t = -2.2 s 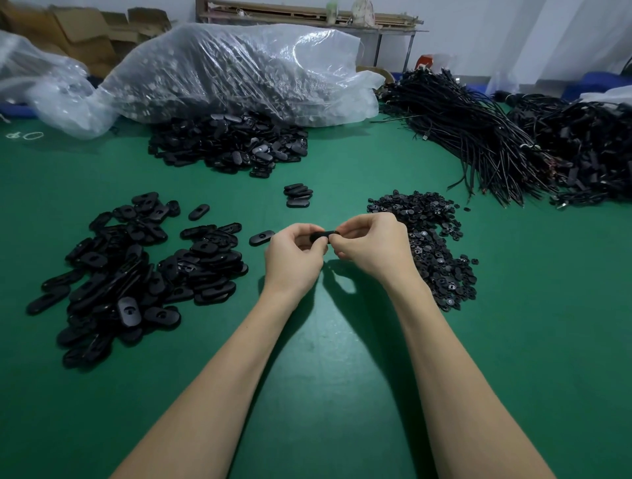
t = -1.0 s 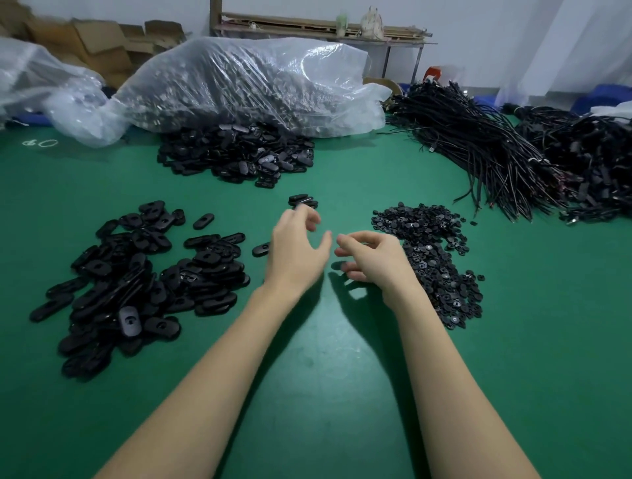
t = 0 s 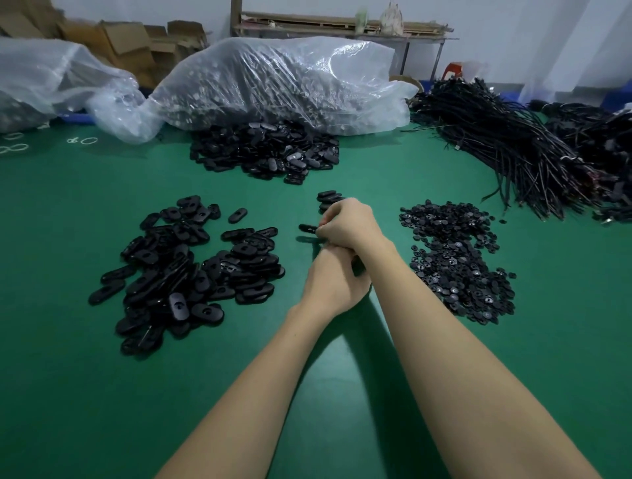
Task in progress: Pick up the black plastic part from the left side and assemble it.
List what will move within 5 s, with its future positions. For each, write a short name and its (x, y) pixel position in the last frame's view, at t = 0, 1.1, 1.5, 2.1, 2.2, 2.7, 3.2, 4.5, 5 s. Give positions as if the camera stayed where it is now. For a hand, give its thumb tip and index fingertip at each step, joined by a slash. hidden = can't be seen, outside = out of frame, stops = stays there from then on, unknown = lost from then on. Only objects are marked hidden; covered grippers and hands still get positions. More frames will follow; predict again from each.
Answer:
black oval plastic shell: (310, 229) (359, 238) (360, 239) (360, 237) (360, 238) (360, 237) (355, 240) (358, 248) (358, 246)
small round black button: hidden (412, 250) (399, 229) (364, 237) (364, 237) (363, 237) hidden hidden hidden
left hand: (363, 266)/(363, 266) (351, 241)/(355, 230) (350, 242)/(354, 230) (355, 240)/(357, 230) (357, 242)/(357, 231) (359, 243)/(359, 234) (356, 245)/(360, 238) (356, 250)/(362, 246) (357, 252)/(359, 245)
right hand: (321, 227)/(316, 225) (412, 246)/(415, 242) (406, 222)/(398, 229) (373, 235)/(369, 234) (371, 234)/(370, 234) (365, 236)/(368, 236) (361, 243)/(365, 239) (362, 255)/(369, 253) (364, 252)/(371, 252)

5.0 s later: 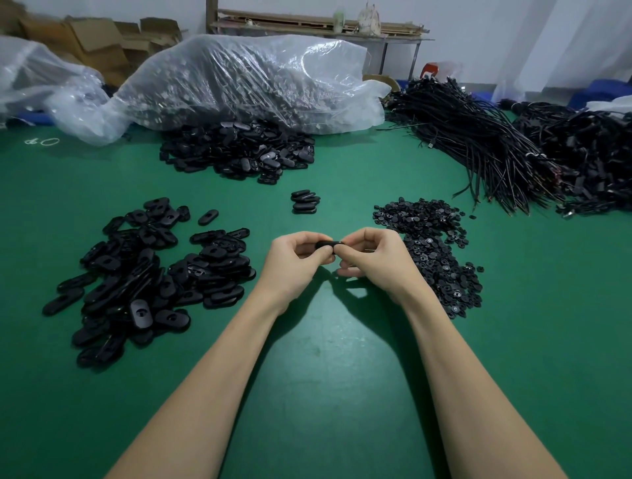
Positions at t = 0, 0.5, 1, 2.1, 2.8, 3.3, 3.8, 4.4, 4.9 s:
black oval plastic shell: (328, 245) (328, 247) (327, 248) (303, 199) hidden hidden hidden hidden hidden
black oval plastic shell: hidden hidden hidden hidden hidden (243, 238) (289, 210) (337, 237) (333, 235)
left hand: (328, 251)/(331, 244) (328, 253)/(331, 247) (326, 252)/(330, 247) (299, 202)/(300, 194) (326, 248)/(322, 241) unknown
right hand: (335, 251)/(342, 250) (333, 252)/(340, 252) (331, 254)/(338, 254) (337, 235)/(339, 236) (323, 214)/(321, 220) (251, 233)/(249, 230) (297, 210)/(296, 211) (373, 241)/(370, 234) (405, 249)/(393, 246)

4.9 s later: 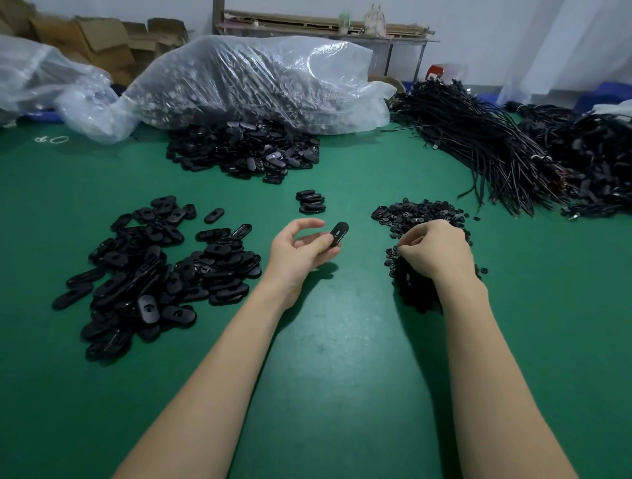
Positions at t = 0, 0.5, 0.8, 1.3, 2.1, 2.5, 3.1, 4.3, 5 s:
black oval plastic shell: (338, 234) (342, 238) (342, 239) (338, 237) (337, 240) (332, 238) (335, 245) (334, 246) (301, 198)
small round black button: (398, 250) (359, 227) (350, 238) (350, 234) (343, 240) hidden hidden hidden hidden
left hand: (330, 238)/(325, 228) (334, 245)/(333, 233) (333, 242)/(334, 230) (333, 242)/(335, 229) (336, 247)/(339, 232) (331, 244)/(332, 235) (338, 252)/(338, 242) (335, 248)/(337, 242) (301, 196)/(300, 192)
right hand: (409, 249)/(397, 246) (359, 229)/(360, 226) (349, 240)/(350, 235) (351, 233)/(353, 231) (343, 241)/(347, 240) (336, 241)/(343, 239) (342, 250)/(345, 246) (341, 251)/(347, 250) (336, 235)/(334, 241)

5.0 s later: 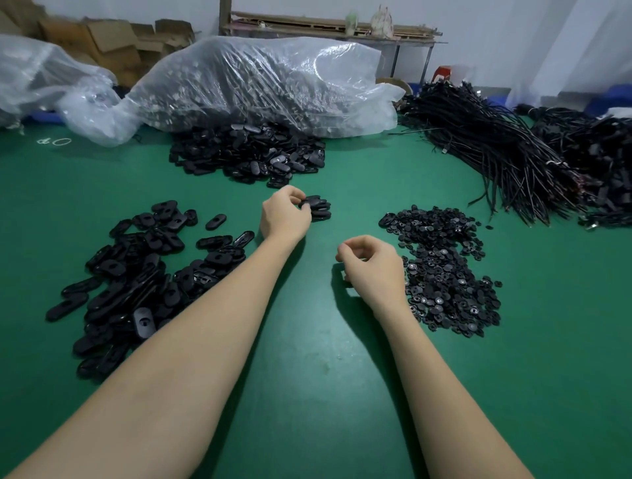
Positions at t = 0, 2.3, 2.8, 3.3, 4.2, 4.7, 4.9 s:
black oval plastic shell: hidden (249, 251) (338, 235) (357, 245) (343, 239) (340, 242) (340, 246)
small round black button: hidden hidden hidden (405, 261) (356, 239) (351, 241) (351, 242)
right hand: (342, 244)/(339, 250) (246, 243)/(245, 243) (351, 233)/(340, 238) (407, 258)/(401, 258) (360, 238)/(360, 236) (351, 240)/(353, 241) (351, 241)/(352, 242)

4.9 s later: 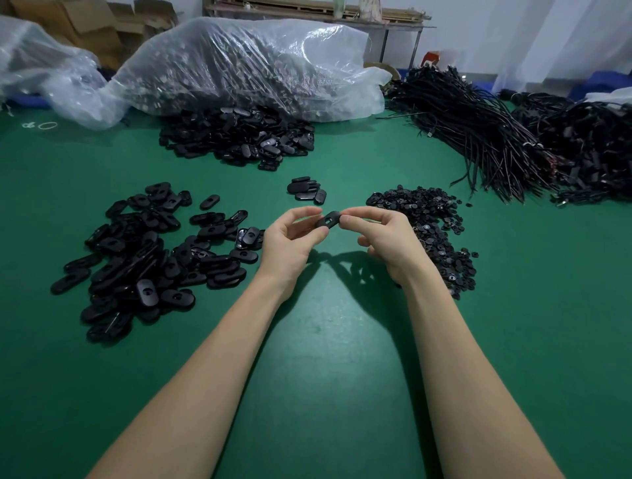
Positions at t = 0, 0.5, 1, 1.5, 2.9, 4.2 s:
black oval plastic shell: (330, 220) (321, 216) (326, 220) (320, 220) (312, 234) (306, 190)
small round black button: (340, 216) (327, 217) hidden hidden hidden hidden
left hand: (326, 230)/(322, 211) (323, 220)/(319, 209) (320, 219)/(324, 211) (318, 223)/(318, 216) (314, 239)/(311, 232) (304, 190)/(301, 184)
right hand: (340, 216)/(341, 217) (328, 217)/(330, 218) (331, 218)/(334, 219) (324, 222)/(330, 224) (317, 236)/(324, 235) (331, 220)/(327, 223)

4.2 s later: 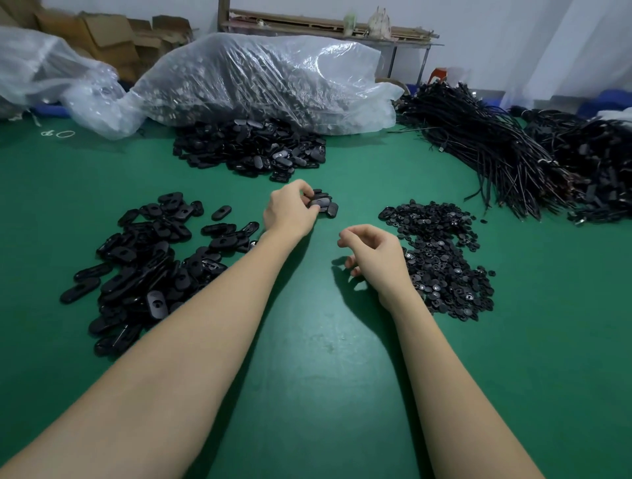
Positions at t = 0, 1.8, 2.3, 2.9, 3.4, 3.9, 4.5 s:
black oval plastic shell: hidden (284, 226) (337, 237) (331, 233) (335, 235) (334, 234) (320, 228)
small round black button: hidden hidden hidden hidden (363, 212) (362, 213) (338, 227)
right hand: (344, 233)/(341, 237) (278, 233)/(289, 226) (343, 248)/(340, 216) (342, 227)/(336, 197) (387, 213)/(388, 221) (367, 207)/(363, 209) (340, 226)/(340, 224)

